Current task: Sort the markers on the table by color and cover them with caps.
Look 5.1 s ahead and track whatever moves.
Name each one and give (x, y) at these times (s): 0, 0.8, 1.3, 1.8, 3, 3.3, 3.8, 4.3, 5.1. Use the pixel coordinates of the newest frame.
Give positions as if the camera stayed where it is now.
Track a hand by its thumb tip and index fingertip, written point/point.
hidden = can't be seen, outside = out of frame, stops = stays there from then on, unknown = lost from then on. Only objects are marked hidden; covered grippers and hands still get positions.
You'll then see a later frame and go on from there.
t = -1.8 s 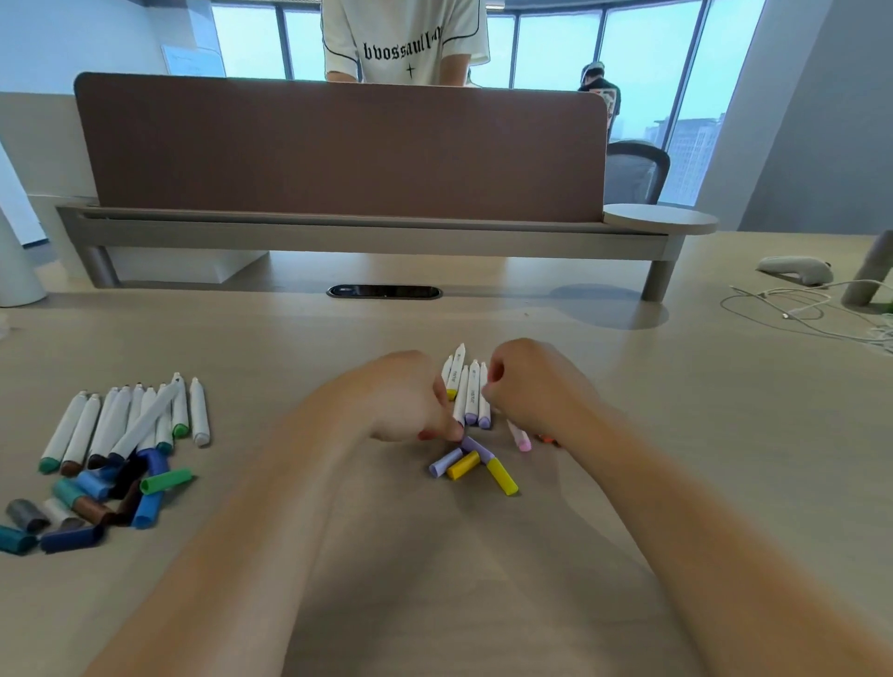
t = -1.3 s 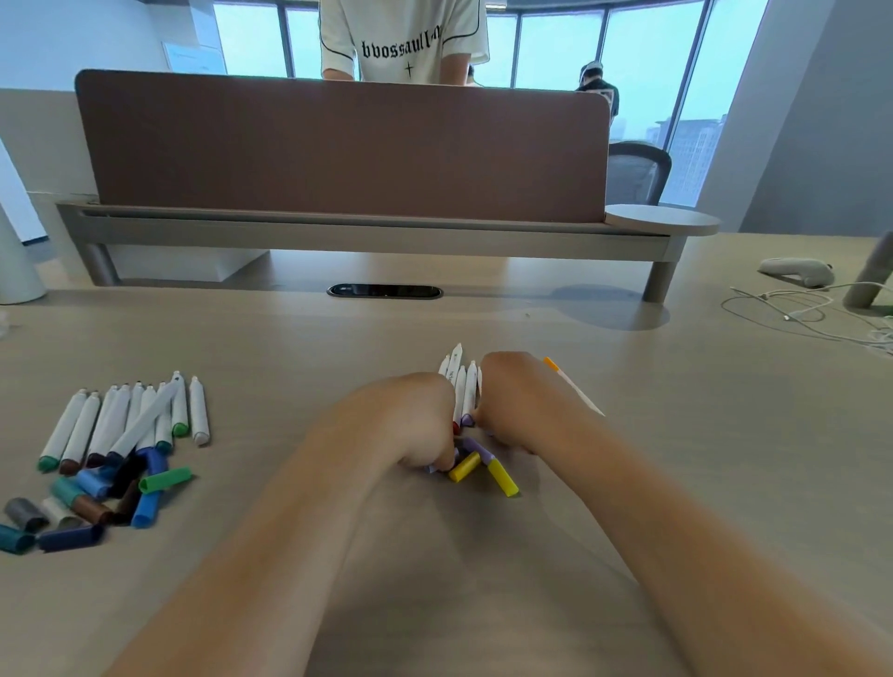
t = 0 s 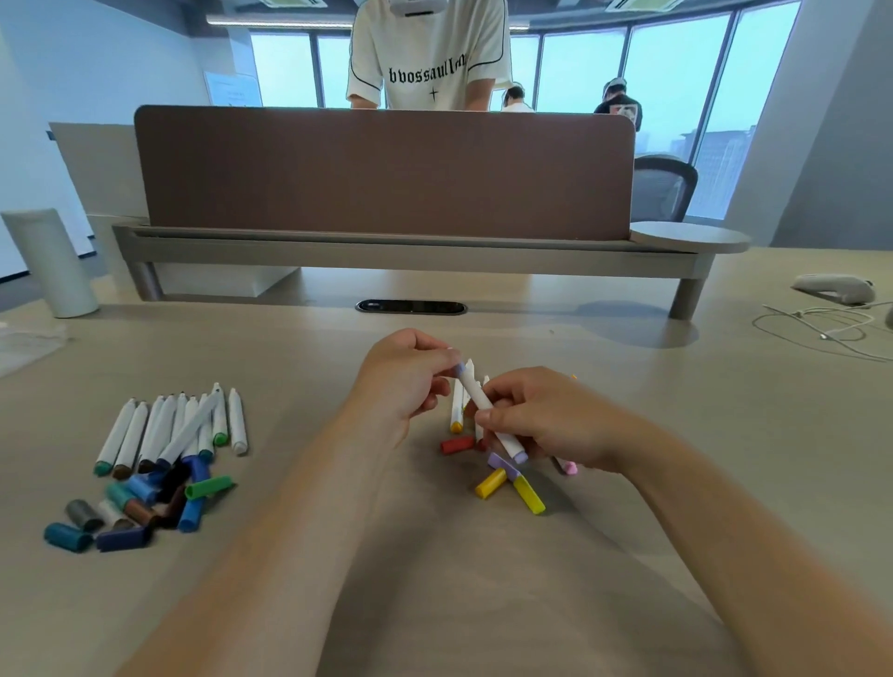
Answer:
white marker with lavender end: (491, 416) (531, 407) hidden hidden (556, 442) (556, 442) hidden hidden hidden
lavender cap: (459, 370) (509, 367) hidden hidden (518, 393) hidden hidden hidden hidden
white marker with light purple end: (505, 415) (505, 415) (505, 415) (488, 416) (545, 362) (515, 371) (477, 408) (491, 401) (519, 430)
light purple cap: (502, 465) (502, 465) (502, 465) (502, 465) (520, 443) (463, 349) (446, 346) (464, 352) (499, 389)
left hand: (453, 358)/(448, 356) (475, 370)/(474, 375) (475, 405)/(483, 408) (475, 422)/(481, 422) (509, 437)/(503, 432) (465, 349)/(481, 328) (441, 337)/(446, 327) (451, 340)/(466, 336) (451, 391)/(450, 399)
right hand: (476, 410)/(479, 427) (531, 425)/(536, 412) (501, 397)/(486, 395) (497, 435)/(511, 429) (532, 376)/(546, 384) (518, 390)/(532, 402) (479, 423)/(483, 434) (481, 395)/(491, 417) (500, 388)/(514, 409)

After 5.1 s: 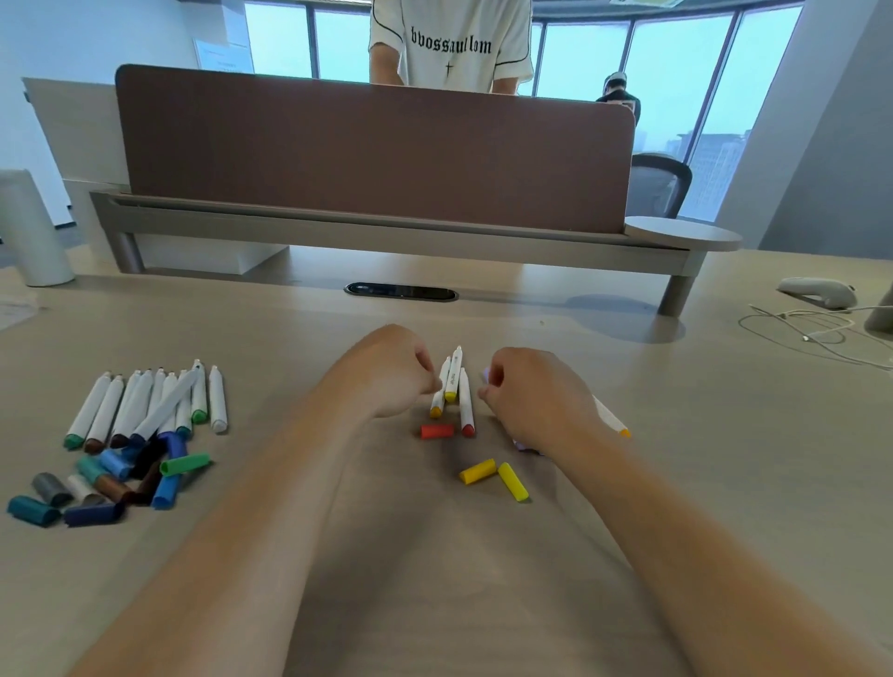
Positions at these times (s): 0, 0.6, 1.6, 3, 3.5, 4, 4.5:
white marker with light purple end: (505, 416) hidden hidden hidden (536, 401) stops
white marker with red end: (466, 402) (469, 399) (456, 392) (507, 415) stops
red cap: (437, 430) (445, 433) (426, 337) (486, 380) stops
white marker with lemon yellow end: (453, 374) (453, 374) (453, 374) (453, 374) (453, 374) (457, 390) (535, 361)
left hand: (439, 376)/(437, 383) (441, 437)/(428, 427) (412, 320)/(422, 317) (430, 335)/(441, 347) (414, 327)/(431, 337) (408, 326)/(426, 334) (506, 458)/(513, 452)
right hand: (488, 375)/(501, 396) (487, 420)/(497, 419) (442, 391)/(450, 405) (507, 417)/(509, 402) (466, 370)/(466, 369) (455, 383)/(458, 376) (528, 383)/(543, 393)

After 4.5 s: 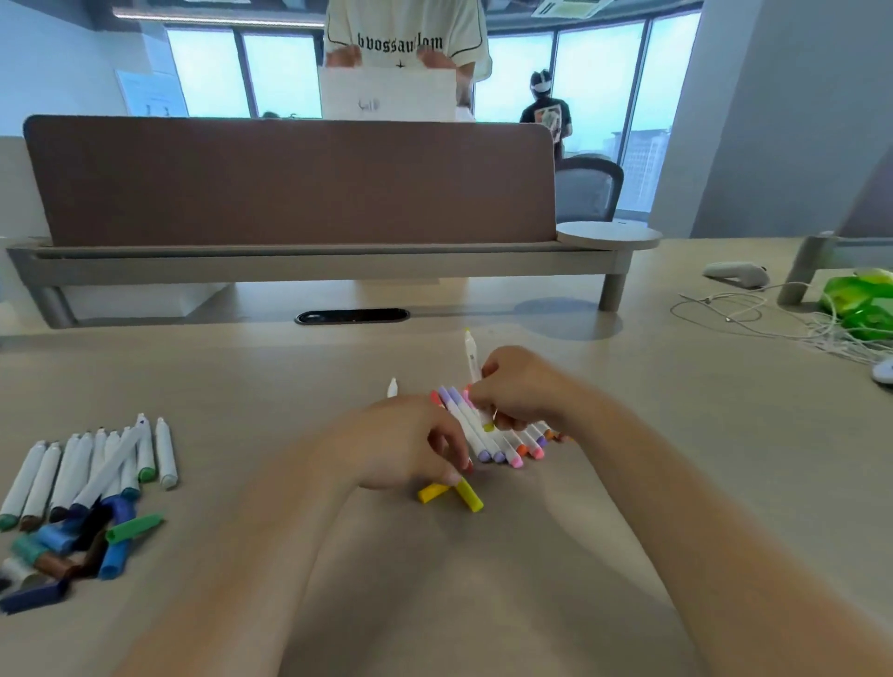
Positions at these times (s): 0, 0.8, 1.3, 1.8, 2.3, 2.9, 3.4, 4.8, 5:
white marker with lemon yellow end: (477, 377) (463, 382) (429, 428) (438, 415) (437, 420) (450, 438) stops
lemon yellow cap: (469, 494) (415, 372) (391, 369) (401, 379) (418, 396) (425, 396) stops
white marker with golden yellow end: (392, 389) (392, 389) (392, 389) (392, 389) (392, 389) (393, 397) (377, 372) (427, 421) (426, 424)
golden yellow cap: (433, 490) (433, 490) (433, 490) (433, 490) (433, 490) (433, 490) (423, 484) (459, 374) (452, 375)
left hand: (460, 472)/(467, 465) (412, 369)/(420, 354) (382, 355)/(382, 353) (385, 366)/(385, 365) (379, 385)/(380, 386) (383, 407)/(367, 413) (381, 390)/(383, 384) (438, 422)/(430, 434) (436, 422)/(428, 433)
right hand: (477, 396)/(491, 405) (455, 392)/(470, 399) (424, 435)/(430, 440) (430, 407)/(429, 421) (441, 418)/(454, 429) (427, 439)/(425, 443) (419, 477)/(420, 471) (462, 363)/(461, 362) (455, 362)/(457, 365)

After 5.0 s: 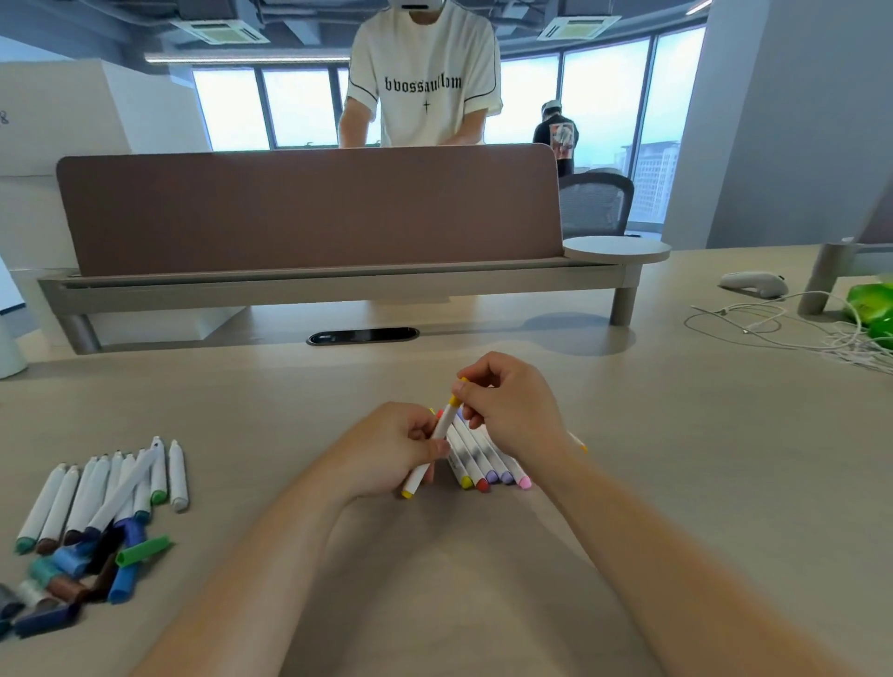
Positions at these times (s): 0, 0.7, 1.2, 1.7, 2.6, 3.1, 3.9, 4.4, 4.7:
golden yellow cap: (458, 394) (413, 412) (430, 419) stops
white marker with dark blue end: (121, 491) (121, 491) (121, 491) (116, 493) (107, 495) (117, 472) (164, 464) (142, 467) (88, 507)
royal blue cap: (133, 532) (133, 532) (133, 532) (133, 532) (133, 532) (133, 532) (145, 532) (94, 444) (82, 436)
left hand: (442, 442)/(434, 454) (430, 434)/(423, 470) (414, 411)/(406, 441) (61, 446)/(77, 477) outside (38, 496)/(58, 496) (143, 525)/(151, 518) (83, 452)/(107, 426) (72, 439)/(87, 424)
right hand: (459, 381)/(461, 384) (459, 385)/(454, 403) (445, 392)/(442, 410) (197, 451)/(211, 470) (127, 479)/(134, 490) (134, 452)/(142, 466) (177, 446)/(192, 467) (156, 453)/(164, 470) (115, 489)/(118, 496)

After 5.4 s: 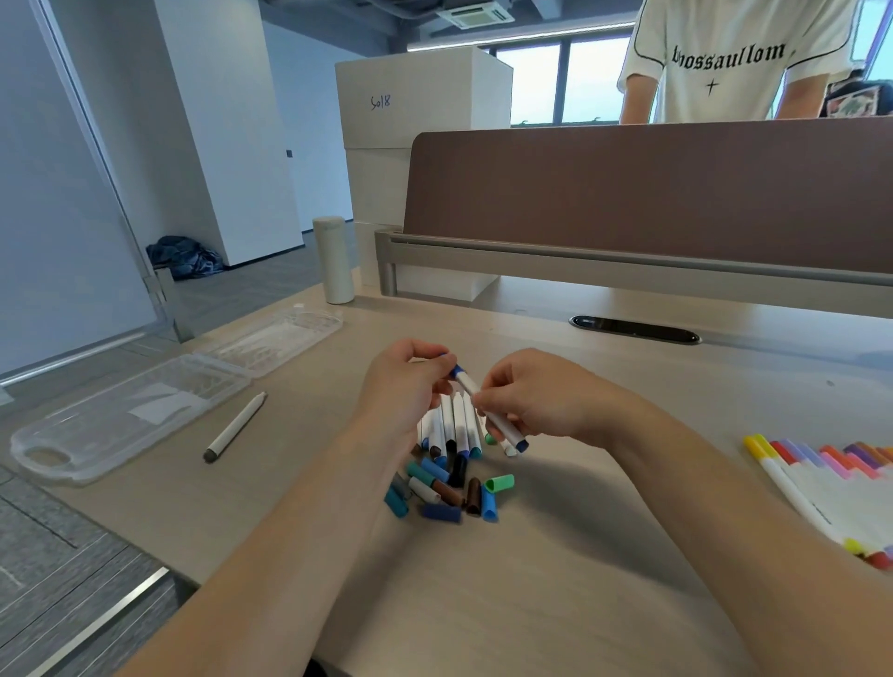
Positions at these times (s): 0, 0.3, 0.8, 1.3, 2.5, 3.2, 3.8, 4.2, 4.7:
white marker with dark blue end: (491, 410) (508, 390) (554, 427) hidden (571, 454) stops
royal blue cap: (455, 371) (476, 358) (531, 396) hidden hidden hidden hidden hidden hidden
white marker with pale gray end: (502, 440) (502, 440) (502, 440) (499, 414) (489, 387) (453, 421) (471, 404) (524, 416) (543, 463)
pale gray cap: (423, 490) (423, 490) (423, 490) (423, 490) (430, 476) (406, 379) (425, 367) (503, 390) hidden
left hand: (447, 362)/(446, 356) (451, 362)/(455, 344) (479, 375)/(489, 379) (463, 409)/(462, 410) (436, 471)/(429, 468) (391, 376)/(404, 372) (408, 361)/(419, 356) (452, 373)/(468, 365) (447, 382)/(463, 388)
right hand: (472, 392)/(479, 416) (497, 382)/(506, 406) (552, 425)/(559, 422) (515, 433)/(523, 429) (477, 404)/(484, 406) (446, 428)/(439, 415) (454, 401)/(451, 406) (517, 418)/(532, 421) (512, 406)/(511, 412)

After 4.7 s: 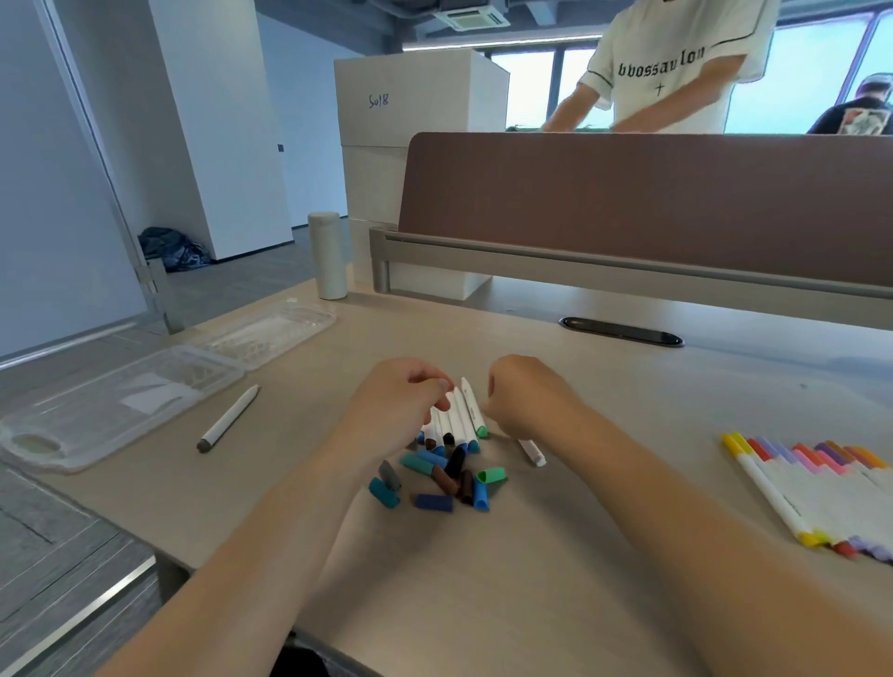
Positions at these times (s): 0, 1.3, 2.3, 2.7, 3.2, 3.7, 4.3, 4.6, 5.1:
white marker with green end: (473, 409) (506, 395) (457, 430) (467, 411) (509, 425) (534, 457) (534, 457) (534, 457) hidden
green cap: (491, 476) (499, 456) (421, 371) (430, 371) (485, 389) hidden hidden hidden hidden
white marker with teal end: (465, 420) (465, 420) (465, 420) (465, 420) (465, 420) (465, 420) (471, 421) (457, 420) (425, 428)
teal cap: (384, 493) (384, 493) (384, 493) (384, 493) (384, 493) (384, 493) (384, 493) (393, 494) (371, 399)
left hand: (441, 376)/(458, 382) (502, 453)/(473, 463) (412, 354)/(418, 354) (417, 352)/(425, 355) (457, 371)/(464, 368) (429, 384)/(435, 390) (403, 467)/(385, 460) (394, 505)/(395, 483) (365, 394)/(382, 387)
right hand: (503, 402)/(502, 407) (501, 413)/(512, 408) (449, 423)/(454, 438) (443, 388)/(453, 419) (497, 420)/(518, 421) (497, 407)/(494, 415) (466, 425)/(478, 429) (452, 426)/(465, 437) (412, 421)/(416, 436)

